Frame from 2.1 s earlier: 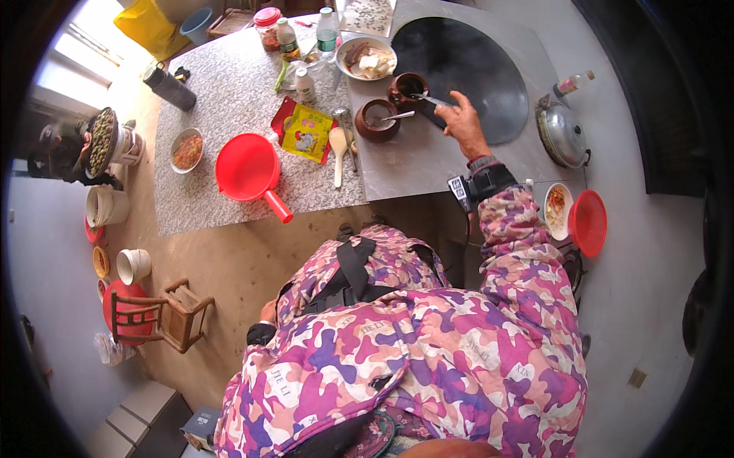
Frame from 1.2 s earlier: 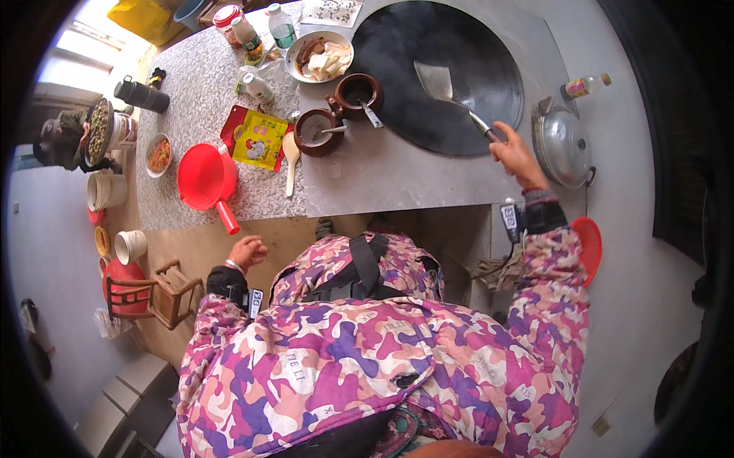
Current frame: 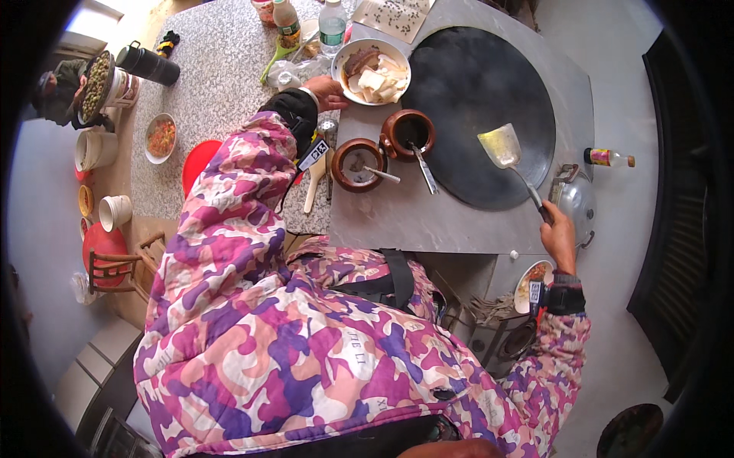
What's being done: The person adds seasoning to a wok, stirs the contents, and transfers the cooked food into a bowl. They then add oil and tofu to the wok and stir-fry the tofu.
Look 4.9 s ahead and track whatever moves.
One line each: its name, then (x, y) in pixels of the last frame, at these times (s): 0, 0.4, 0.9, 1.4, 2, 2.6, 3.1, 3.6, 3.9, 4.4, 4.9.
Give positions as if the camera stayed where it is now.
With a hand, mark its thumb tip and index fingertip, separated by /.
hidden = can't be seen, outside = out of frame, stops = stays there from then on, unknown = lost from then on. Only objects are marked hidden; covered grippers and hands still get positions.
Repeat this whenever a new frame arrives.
metal spatula: (513, 167) (507, 159) (528, 116) (482, 111) (503, 119) (510, 163) (483, 102) (517, 142) (478, 101) (503, 126) (477, 123)
white bowl of sliced meat: (372, 72) (372, 77) (426, 54) (436, 52) (436, 66) (390, 62) (354, 62) (381, 64) (365, 73) stops
white tofu slices: (381, 80) (381, 84) (433, 64) (445, 66) (474, 110) (479, 116) (456, 72) (469, 99) (445, 86) (455, 89) (455, 89)
left hand: (348, 89)/(348, 83) (349, 91)/(345, 81) (404, 69)/(402, 56) (417, 67)/(411, 56) (418, 77)/(412, 66) (360, 86)/(363, 79) (333, 81)/(338, 75) (361, 78)/(360, 77) (322, 94)/(318, 92) (313, 124)/(321, 117) (289, 186)/(295, 178)
right hand: (546, 224)/(543, 202) (548, 242)/(539, 228) (572, 266)/(566, 231) (538, 230)/(528, 197) (537, 224)/(535, 195) (537, 222)/(540, 198) (520, 138)/(514, 120) (563, 169)/(550, 154) (527, 128)/(515, 113) (555, 145)/(544, 129) (518, 153)/(513, 136)

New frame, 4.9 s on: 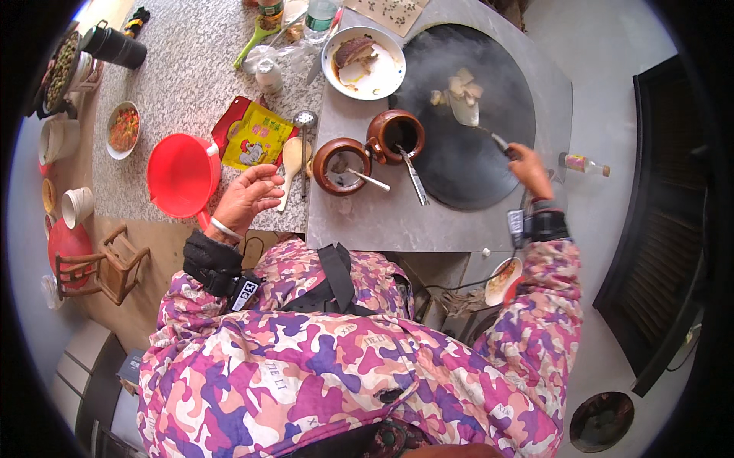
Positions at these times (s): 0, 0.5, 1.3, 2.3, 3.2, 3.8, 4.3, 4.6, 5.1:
metal spatula: (476, 126) (479, 128) (482, 168) (469, 139) (479, 124) (482, 129) (480, 156) (477, 157) (471, 112)
white tofu slices: (459, 88) (448, 99) (447, 112) (450, 103) (452, 98) (446, 114) (449, 112) (449, 113) (445, 71)
left hand: (270, 181)/(275, 170) (276, 190)/(282, 178) (264, 195)/(267, 185) (264, 205)/(268, 197) (273, 238)/(274, 229) (260, 268)/(260, 261) (222, 295)/(222, 288) (227, 293)/(226, 286) (222, 284)/(222, 285)
right hand: (515, 163)/(510, 145) (506, 165)/(501, 148) (531, 201)/(520, 180) (502, 185)/(498, 165) (509, 178)/(510, 157) (518, 179)/(514, 158) (518, 202)/(512, 179) (506, 206)/(499, 185) (502, 176)/(496, 150)

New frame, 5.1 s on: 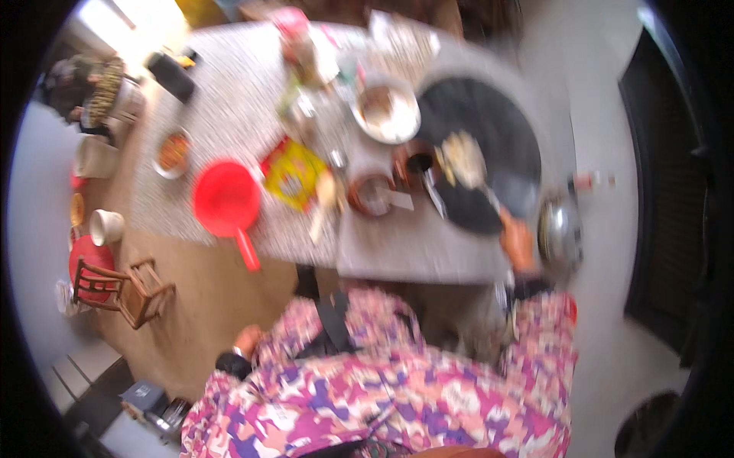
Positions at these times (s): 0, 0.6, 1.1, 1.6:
metal spatula: (482, 187) (493, 229) (496, 220) (510, 222)
white tofu slices: (459, 155) (468, 199) (466, 189) (471, 194)
right hand: (511, 236)/(504, 215) (523, 255)/(515, 246) (532, 241)/(524, 229) (533, 248)/(527, 235)

